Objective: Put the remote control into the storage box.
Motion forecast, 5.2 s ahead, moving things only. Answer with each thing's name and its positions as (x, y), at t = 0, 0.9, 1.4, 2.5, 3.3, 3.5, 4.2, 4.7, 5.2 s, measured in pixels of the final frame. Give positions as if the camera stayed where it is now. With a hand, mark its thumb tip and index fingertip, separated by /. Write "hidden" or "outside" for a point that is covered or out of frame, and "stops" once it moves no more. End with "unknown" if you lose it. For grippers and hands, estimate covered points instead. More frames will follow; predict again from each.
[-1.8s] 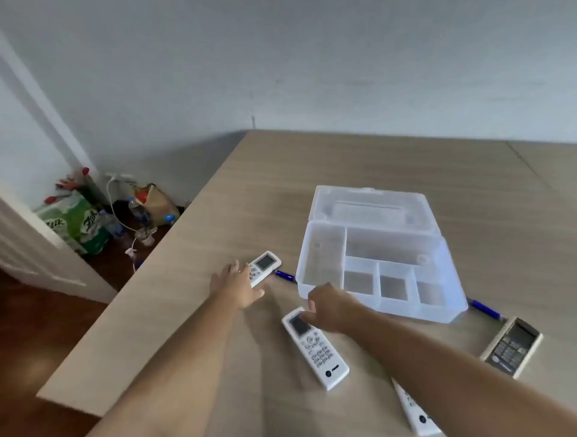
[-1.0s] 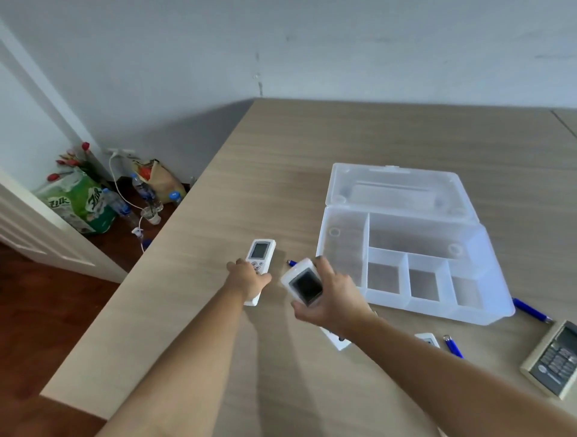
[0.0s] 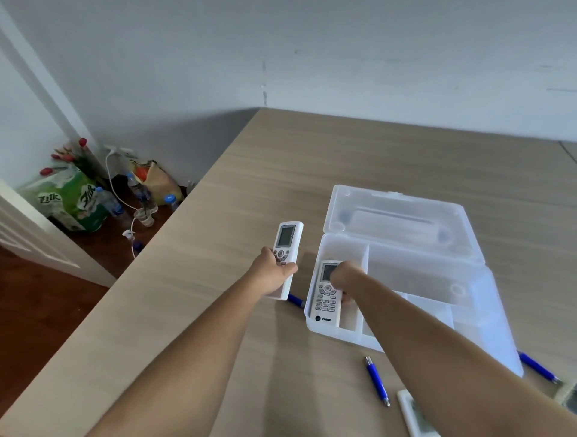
white remote control: (284, 259) (350, 256) (328, 285) (337, 301) (337, 301) (337, 301) (337, 301) (337, 301) hidden
white remote control: (418, 423) (418, 423) (418, 423) (418, 423) outside outside (372, 271) (332, 266) (326, 289)
black and cream remote control: (568, 398) (568, 398) (568, 398) hidden (564, 426) outside (476, 288) (409, 268) (394, 274)
left hand: (294, 264)/(278, 258) (348, 264)/(323, 244) (309, 285)/(316, 280) (437, 312)/(448, 308) outside outside (385, 259)/(378, 247) (353, 247)/(350, 244) (343, 272)/(346, 257)
right hand: (337, 280)/(336, 282) (365, 218)/(361, 208) (346, 263)/(341, 248) (516, 287)/(486, 271) (539, 411)/outside (572, 433)/outside (491, 267)/(480, 275) (414, 247)/(414, 257) (404, 257)/(401, 264)

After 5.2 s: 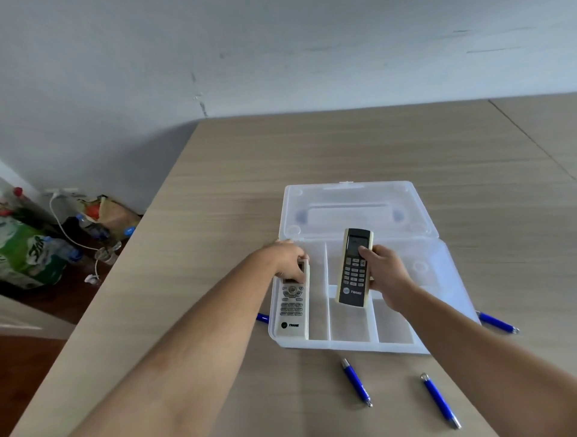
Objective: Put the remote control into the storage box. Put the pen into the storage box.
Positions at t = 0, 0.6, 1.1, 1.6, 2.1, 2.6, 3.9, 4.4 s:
black and cream remote control: (354, 268) (342, 267) (317, 299) (315, 304) (318, 307) (315, 307) (322, 305) (322, 305)
blue pen: (263, 318) (263, 318) (263, 318) (263, 318) (263, 318) (263, 318) (214, 343) (368, 313)
blue pen: (357, 382) (357, 382) (357, 382) (357, 382) (357, 382) (357, 382) (330, 390) (444, 321)
left hand: (305, 278)/(307, 260) (311, 280)/(297, 245) (274, 277)/(278, 285) (274, 278)/(277, 286) (278, 281)/(275, 288) (275, 280)/(275, 286) (213, 353)/(207, 352) (363, 288)/(362, 301)
right hand: (360, 249)/(357, 257) (344, 245)/(348, 234) (312, 272)/(315, 259) (315, 292)/(321, 268) (308, 311)/(323, 282) (319, 306)/(319, 287) (325, 392)/(332, 387) (442, 314)/(442, 315)

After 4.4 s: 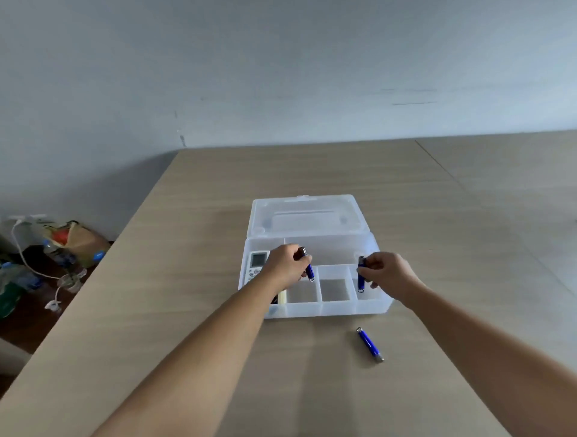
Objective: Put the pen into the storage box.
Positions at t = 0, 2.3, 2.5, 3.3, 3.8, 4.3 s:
blue pen: (307, 266) (374, 297) stops
blue pen: (362, 274) (378, 294) stops
blue pen: (370, 344) (370, 344) (370, 344) (366, 358) (360, 271) (339, 259)
blue pen: hidden hidden hidden (405, 299) (380, 261) (365, 297)
left hand: (307, 255)/(305, 264) (372, 279)/(369, 282) (370, 278)/(373, 285) (366, 340)/(357, 348) (359, 260)/(358, 264) (334, 251)/(334, 257)
right hand: (361, 271)/(362, 272) (392, 286)/(393, 276) (392, 277)/(398, 274) (424, 302)/(414, 298) (387, 251)/(375, 246) (365, 283)/(367, 284)

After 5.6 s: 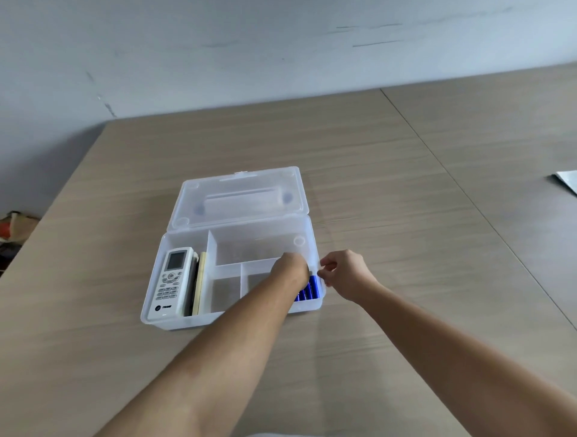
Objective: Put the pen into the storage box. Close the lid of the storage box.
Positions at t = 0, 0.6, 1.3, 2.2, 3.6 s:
clear plastic storage box lid: (240, 198) (240, 198) (240, 198) (220, 186) (231, 270)
left hand: (297, 281)/(296, 285) (293, 282)/(292, 287) (190, 206)/(181, 221) (103, 160)/(133, 168) (215, 298)/(198, 266)
right hand: (323, 270)/(321, 265) (322, 264)/(324, 268) (303, 189)/(308, 201) (312, 150)/(298, 160) (251, 295)/(260, 261)

